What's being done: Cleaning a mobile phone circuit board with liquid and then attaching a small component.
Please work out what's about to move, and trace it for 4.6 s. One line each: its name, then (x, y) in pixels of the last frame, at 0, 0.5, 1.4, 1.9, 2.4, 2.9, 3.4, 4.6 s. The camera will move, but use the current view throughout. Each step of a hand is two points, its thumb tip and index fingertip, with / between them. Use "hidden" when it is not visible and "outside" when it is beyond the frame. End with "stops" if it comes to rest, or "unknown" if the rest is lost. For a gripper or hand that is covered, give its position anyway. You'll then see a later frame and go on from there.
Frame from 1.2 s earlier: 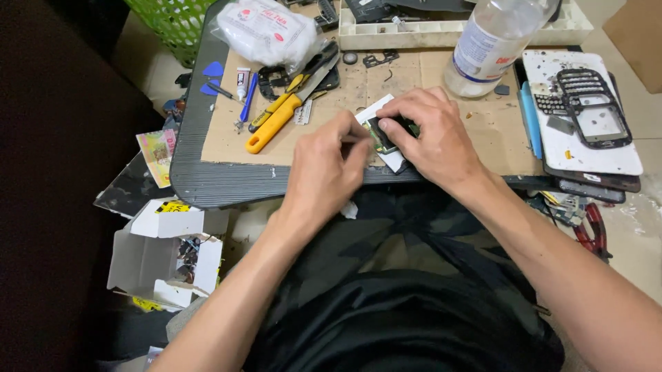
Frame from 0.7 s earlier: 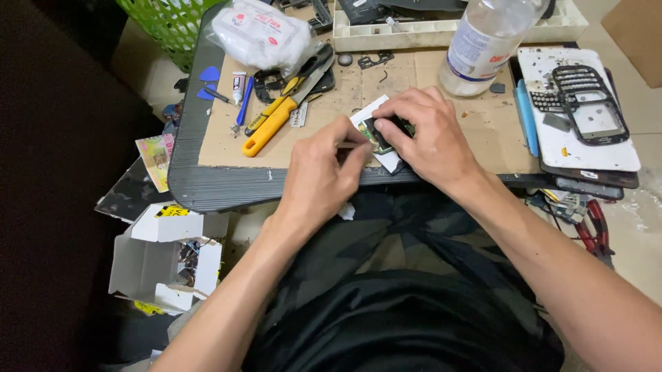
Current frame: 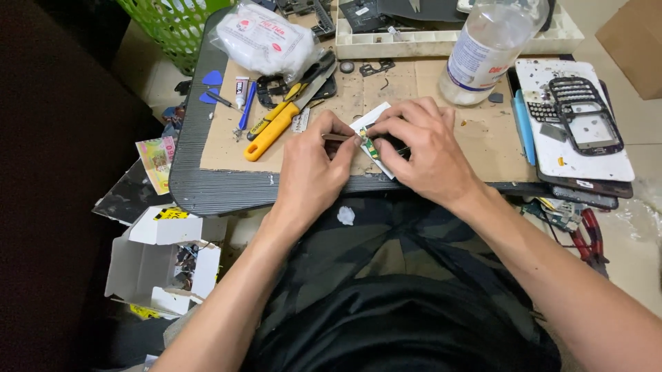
green phone circuit board with screen: (385, 144) (386, 139) (399, 130) (397, 135) (394, 137) (394, 136) (392, 138) (397, 134)
metal tweezers: (339, 137) (340, 138) (337, 136) (344, 135) (348, 142) (348, 143) (341, 131) (326, 126)
left hand: (355, 142)/(351, 138) (356, 141)/(351, 137) (354, 142)/(347, 140) (359, 142)/(356, 139) (366, 149)/(365, 147) (368, 151)/(368, 143) (363, 140)/(361, 131) (354, 124)/(357, 138)
right hand: (377, 140)/(372, 134) (382, 128)/(381, 134) (461, 154)/(472, 152) (385, 155)/(386, 114) (381, 159)/(380, 121) (379, 158)/(379, 119) (380, 150)/(378, 126) (404, 105)/(397, 106)

